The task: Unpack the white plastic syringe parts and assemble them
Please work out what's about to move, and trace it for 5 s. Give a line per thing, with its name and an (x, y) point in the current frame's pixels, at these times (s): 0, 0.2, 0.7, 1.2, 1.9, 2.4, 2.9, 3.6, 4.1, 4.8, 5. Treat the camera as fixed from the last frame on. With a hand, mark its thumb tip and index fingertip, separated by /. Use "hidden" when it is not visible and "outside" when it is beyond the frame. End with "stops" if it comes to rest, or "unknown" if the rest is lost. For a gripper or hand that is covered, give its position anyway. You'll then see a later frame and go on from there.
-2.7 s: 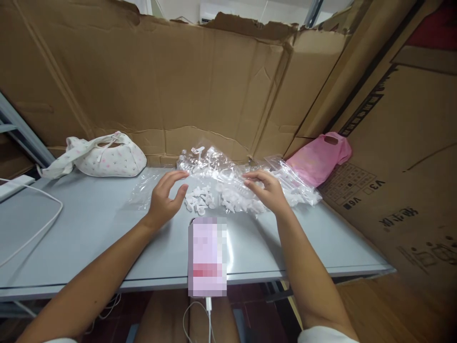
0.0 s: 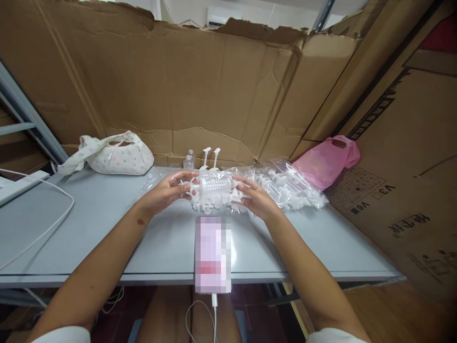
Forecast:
clear plastic packaging bag: (216, 188) (214, 186) (219, 172) (227, 165) (222, 167) (222, 183) (233, 164) (240, 165) (251, 159) (248, 169) (220, 197)
clear syringe with white plunger: (212, 184) (207, 180) (165, 165) (172, 177) (183, 194) (177, 203) hidden hidden hidden hidden hidden
bunch of small white nozzle tips: (236, 193) (236, 194) (246, 186) (252, 183) (250, 184) (242, 186) (228, 179) (213, 194) (209, 197) (209, 197) hidden
left hand: (192, 186)/(197, 176) (185, 180)/(192, 170) (141, 150)/(146, 153) (184, 187)/(187, 186) (195, 200)/(197, 196) (189, 177)/(190, 179) (190, 181)/(188, 184) (195, 183)/(199, 182) (195, 183)/(199, 182) (194, 179)/(197, 180) (192, 177)/(198, 184)
right hand: (238, 185)/(235, 179) (239, 184)/(235, 178) (249, 178)/(249, 173) (257, 173)/(257, 170) (253, 176)/(253, 171) (251, 179)/(245, 174) (252, 185)/(238, 170) (240, 179)/(234, 173) (250, 174)/(244, 166) (259, 173)/(251, 169) (233, 189)/(223, 188)

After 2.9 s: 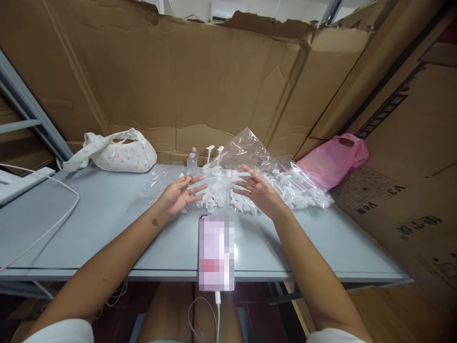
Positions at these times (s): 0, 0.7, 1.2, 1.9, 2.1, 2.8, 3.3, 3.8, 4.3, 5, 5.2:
clear plastic packaging bag: (237, 162) (244, 163) (256, 157) (253, 167) (224, 195) (215, 233) (219, 219) (215, 199) (219, 177) (222, 168) (217, 164)
bunch of small white nozzle tips: (232, 177) (217, 192) (213, 195) (213, 195) hidden hidden hidden hidden hidden hidden hidden
left hand: (194, 178)/(191, 182) (198, 181)/(203, 180) (199, 181)/(202, 179) (198, 177)/(200, 178) (196, 175)/(202, 182) (207, 187)/(203, 187) (207, 189)/(201, 191) (198, 180)/(195, 179) (204, 183)/(199, 188) (205, 187)/(201, 190) (200, 180)/(197, 182)
right hand: (257, 184)/(242, 168) (244, 178)/(238, 172) (254, 172)/(248, 164) (264, 171)/(256, 167) (237, 187)/(226, 186) (234, 186)/(238, 192) (240, 180)/(239, 187) (234, 186)/(238, 195) (233, 187)/(235, 195) (239, 184)/(237, 186) (231, 193)/(232, 194)

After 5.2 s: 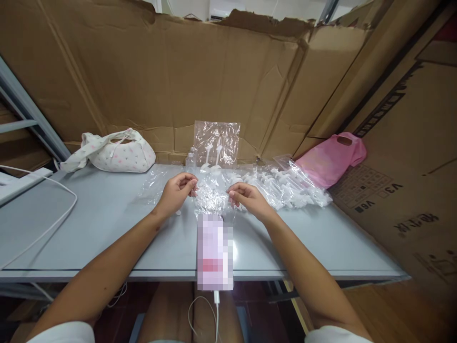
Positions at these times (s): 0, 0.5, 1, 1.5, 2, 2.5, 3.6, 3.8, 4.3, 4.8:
left hand: (198, 179)/(196, 182) (204, 188)/(202, 189) (205, 199)/(212, 191) (208, 189)/(209, 185) (202, 187)/(188, 169) (209, 190)/(189, 165) (204, 183)/(191, 161) (203, 182)/(192, 164) (199, 186)/(199, 172) (198, 185)/(196, 165)
right hand: (229, 192)/(230, 193) (228, 193)/(227, 184) (228, 191)/(228, 186) (227, 187)/(224, 182) (221, 190)/(223, 190) (219, 193)/(217, 190) (225, 185)/(221, 187) (225, 186)/(221, 186) (224, 194)/(221, 180) (226, 189)/(226, 171)

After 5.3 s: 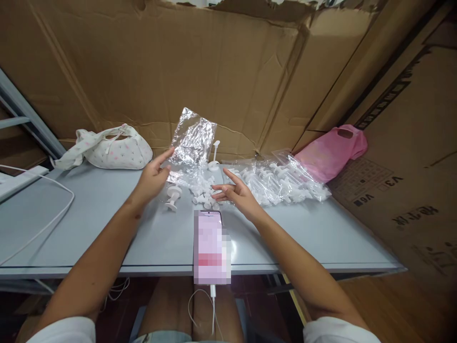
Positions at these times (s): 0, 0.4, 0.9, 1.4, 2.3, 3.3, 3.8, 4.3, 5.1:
clear plastic packaging bag: (191, 148) (154, 167) (154, 182) (157, 179) (151, 181) stops
clear syringe with white plunger: (174, 194) (174, 194) (174, 194) (174, 194) (219, 196) (218, 187) (222, 187) stops
left hand: (173, 166)/(174, 148) (135, 178)/(135, 166) (135, 194)/(136, 187) (151, 177)/(148, 174) (200, 193)/(217, 190) (208, 200)/(200, 199) (205, 190)/(201, 207) (201, 189)/(200, 204) (206, 194)/(205, 189)
right hand: (222, 186)/(224, 168) (222, 187)/(217, 177) (221, 187)/(215, 183) (220, 189)/(214, 187) (233, 180)/(215, 184) (219, 191)/(217, 189) (219, 198)/(221, 185) (218, 195)/(219, 184) (220, 193)/(221, 179)

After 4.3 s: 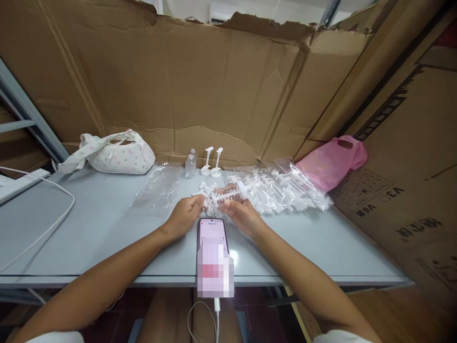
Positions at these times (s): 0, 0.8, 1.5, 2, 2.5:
clear syringe with white plunger: (227, 195) (229, 193) (228, 193) (234, 189) (237, 188)
white syringe nozzle: (206, 202) (204, 199) (204, 200) (202, 199) (198, 191)
left hand: (205, 197)/(204, 211) (211, 202)/(209, 196) (210, 203)/(208, 201) (206, 203)/(206, 200) (204, 193)/(206, 183)
right hand: (223, 203)/(223, 191) (225, 201)/(226, 187) (224, 200)/(224, 188) (231, 194)/(232, 185) (232, 192)/(232, 186)

